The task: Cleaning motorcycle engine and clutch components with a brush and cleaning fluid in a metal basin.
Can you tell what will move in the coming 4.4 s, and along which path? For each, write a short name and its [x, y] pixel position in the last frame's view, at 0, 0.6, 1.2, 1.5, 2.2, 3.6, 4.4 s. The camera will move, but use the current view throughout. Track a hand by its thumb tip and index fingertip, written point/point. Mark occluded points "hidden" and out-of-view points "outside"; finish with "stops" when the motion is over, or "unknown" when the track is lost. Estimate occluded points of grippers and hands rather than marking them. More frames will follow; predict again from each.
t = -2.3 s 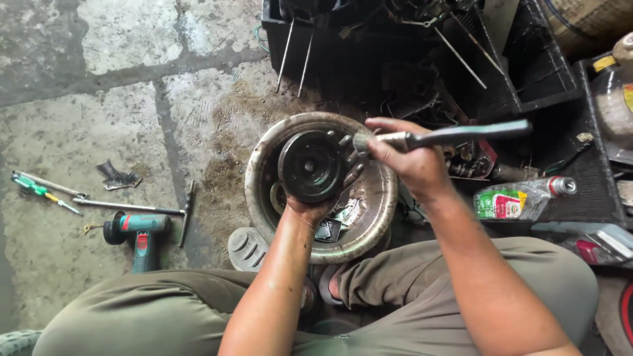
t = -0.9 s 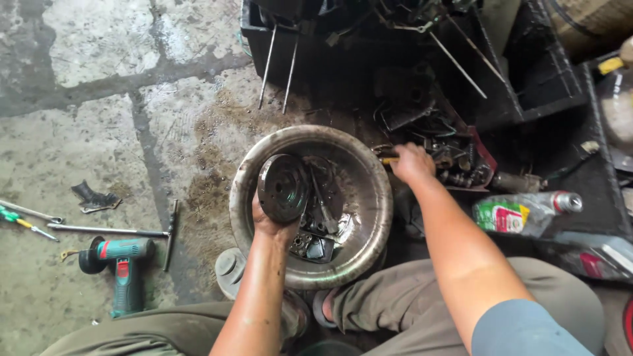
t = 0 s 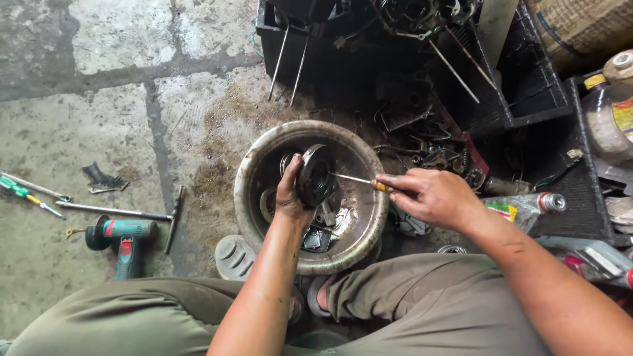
round black clutch drum: [315, 175] [311, 173] [313, 173] [314, 170] [311, 172] [307, 182] [292, 181]
yellow-handled screwdriver: [374, 184] [361, 199] [355, 198] [366, 176] [355, 199] [411, 169] [397, 160]
left hand: [295, 159]/[314, 153] [293, 159]/[311, 151] [288, 159]/[305, 149] [288, 158]/[303, 150] [286, 162]/[303, 151] [276, 166]/[292, 160] [280, 185]/[263, 180]
right hand: [393, 200]/[378, 177] [378, 214]/[364, 194] [374, 212]/[359, 193] [382, 183]/[369, 168] [371, 207]/[357, 194] [414, 179]/[413, 162] [323, 203]/[325, 195]

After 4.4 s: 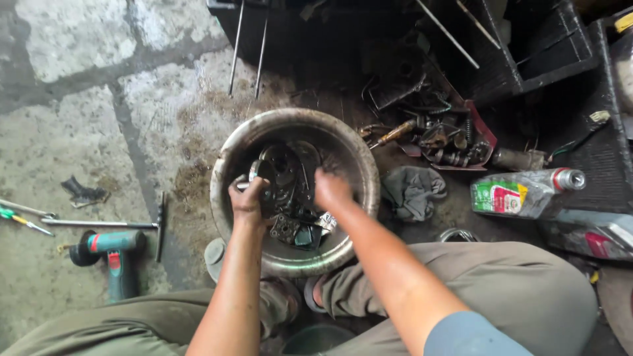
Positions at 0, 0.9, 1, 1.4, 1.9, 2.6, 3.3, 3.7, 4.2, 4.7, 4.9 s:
round black clutch drum: [265, 180] [303, 189] [303, 189] [303, 189] [303, 189] [303, 189] [303, 189] hidden hidden hidden hidden
black-handled cleaning brush: [321, 183] [327, 164] [328, 164] [329, 169] [323, 177] [316, 198] [309, 264] [321, 281] [326, 270] [323, 248] [316, 276]
curved grey metal cover plate: [308, 236] [308, 236] [308, 236] [296, 222] [278, 202] [258, 209] [296, 223] [302, 218] [292, 207] stops
left hand: [263, 180]/[248, 173] [295, 206]/[289, 198] [307, 230]/[300, 220] [287, 215]/[290, 204] [276, 191]/[278, 180] [228, 174]/[268, 171] [268, 171]/[322, 173] [280, 168]/[321, 175] [275, 158]/[319, 159] [278, 158]/[324, 172] [278, 158]/[325, 167]
right hand: [320, 188]/[322, 178] [326, 176]/[339, 165] [326, 176]/[339, 164] [328, 178]/[340, 158] [323, 183]/[323, 177] [318, 199]/[323, 193] [319, 217]/[302, 211] [333, 227]/[315, 225] [331, 219]/[315, 216] [324, 209]/[310, 204] [319, 222]/[302, 221]

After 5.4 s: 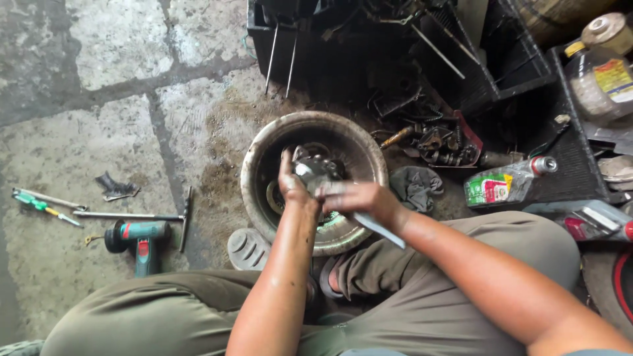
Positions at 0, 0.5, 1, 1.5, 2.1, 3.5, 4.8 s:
black-handled cleaning brush: [361, 215] [363, 197] [366, 213] [376, 187] [379, 184] [385, 145] [387, 167]
curved grey metal cover plate: [315, 175] [302, 168] [303, 167] [305, 163] [326, 172] [341, 182] [328, 178]
left hand: [286, 147]/[306, 146] [267, 163]/[295, 148] [266, 156]/[294, 140] [267, 148]/[291, 136] [306, 139]/[336, 143] [334, 150]/[351, 164] [310, 147]/[328, 149]
right hand: [341, 205]/[324, 203] [341, 199]/[331, 192] [337, 202]/[330, 197] [340, 184]/[335, 167] [350, 166]/[343, 156] [364, 160]/[364, 151] [350, 172]/[346, 158]

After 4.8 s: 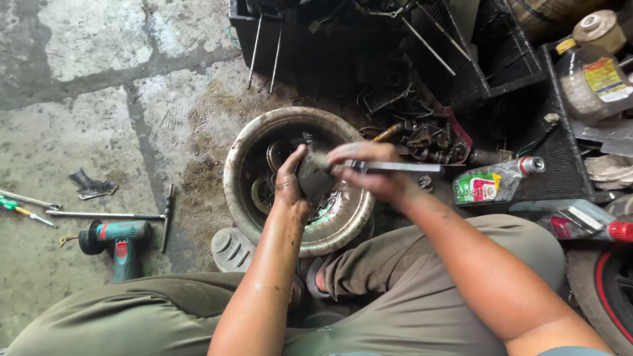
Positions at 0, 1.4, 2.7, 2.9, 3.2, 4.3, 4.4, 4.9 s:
black-handled cleaning brush: [376, 166] [365, 198] [348, 137] [319, 192] [330, 182] [338, 206] [332, 194] [340, 182]
curved grey metal cover plate: [315, 176] [312, 172] [287, 174] [292, 176] [300, 175] [310, 171] [315, 175] [314, 177]
left hand: [296, 144]/[314, 146] [307, 155]/[320, 157] [256, 152]/[289, 153] [269, 154]/[293, 153] [282, 149]/[306, 158] [296, 147]/[305, 150] [304, 148]/[304, 151] [304, 147]/[316, 154]
right hand: [337, 171]/[333, 157] [334, 192]/[323, 181] [324, 150]/[323, 147] [299, 206]/[291, 195] [307, 189]/[299, 181] [324, 212]/[319, 204] [331, 190]/[322, 188] [339, 180]/[327, 177]

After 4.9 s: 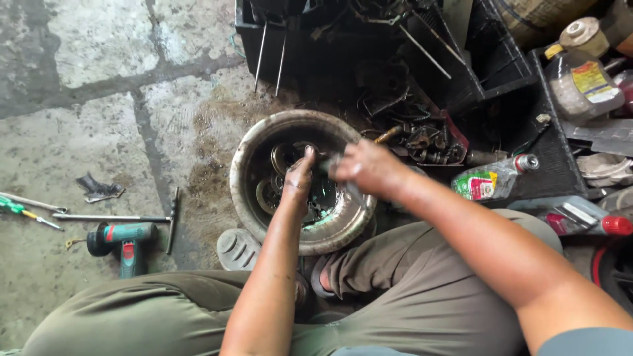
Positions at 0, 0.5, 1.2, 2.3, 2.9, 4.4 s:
black-handled cleaning brush: [346, 182] [350, 205] [362, 175] [373, 138] [366, 152] [362, 155]
curved grey metal cover plate: [319, 178] [327, 178] [323, 172] [339, 172] [326, 208] [325, 201]
toothed metal clutch hub: [269, 195] [269, 195] [269, 195] [269, 195] [269, 195] [315, 193]
left hand: [311, 149]/[322, 156] [318, 152]/[318, 157] [314, 145]/[318, 147] [321, 145]/[335, 148] [320, 181]/[312, 187] [293, 163]/[287, 165]
right hand: [345, 180]/[333, 177] [353, 198]/[345, 202] [340, 192]/[334, 183] [345, 146]/[348, 137] [347, 172]/[347, 161] [337, 173]/[330, 161]

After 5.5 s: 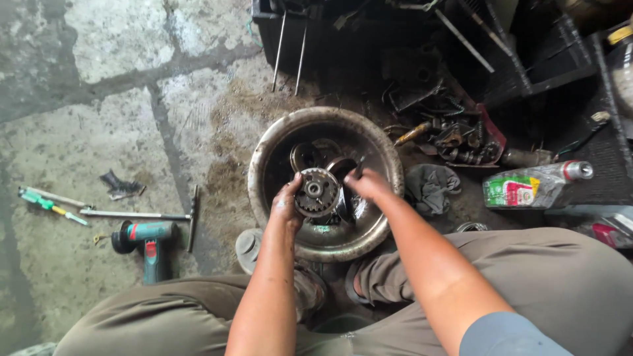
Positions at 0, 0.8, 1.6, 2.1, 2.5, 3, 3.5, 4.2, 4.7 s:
black-handled cleaning brush: [356, 175] [361, 177] [350, 182] [348, 190] [360, 175] [383, 147] [378, 186] [377, 192] [382, 191]
toothed metal clutch hub: [315, 192] [278, 185] [275, 190] [274, 188] [286, 187] [321, 185] [317, 185] [318, 169] [325, 168]
left hand: [298, 174]/[305, 177] [256, 172]/[279, 164] [257, 167]/[282, 164] [255, 165]/[292, 159] [267, 165]/[290, 159] [315, 164]/[310, 160] [312, 156]/[308, 153] [307, 147]/[300, 144] [316, 150]/[320, 144]
right hand: [346, 178]/[352, 175] [349, 179]/[354, 177] [339, 190]/[341, 186] [340, 194]/[338, 190] [344, 184]/[345, 181] [346, 161]/[345, 149] [349, 189]/[347, 180] [355, 181]/[351, 173] [350, 184]/[348, 177]

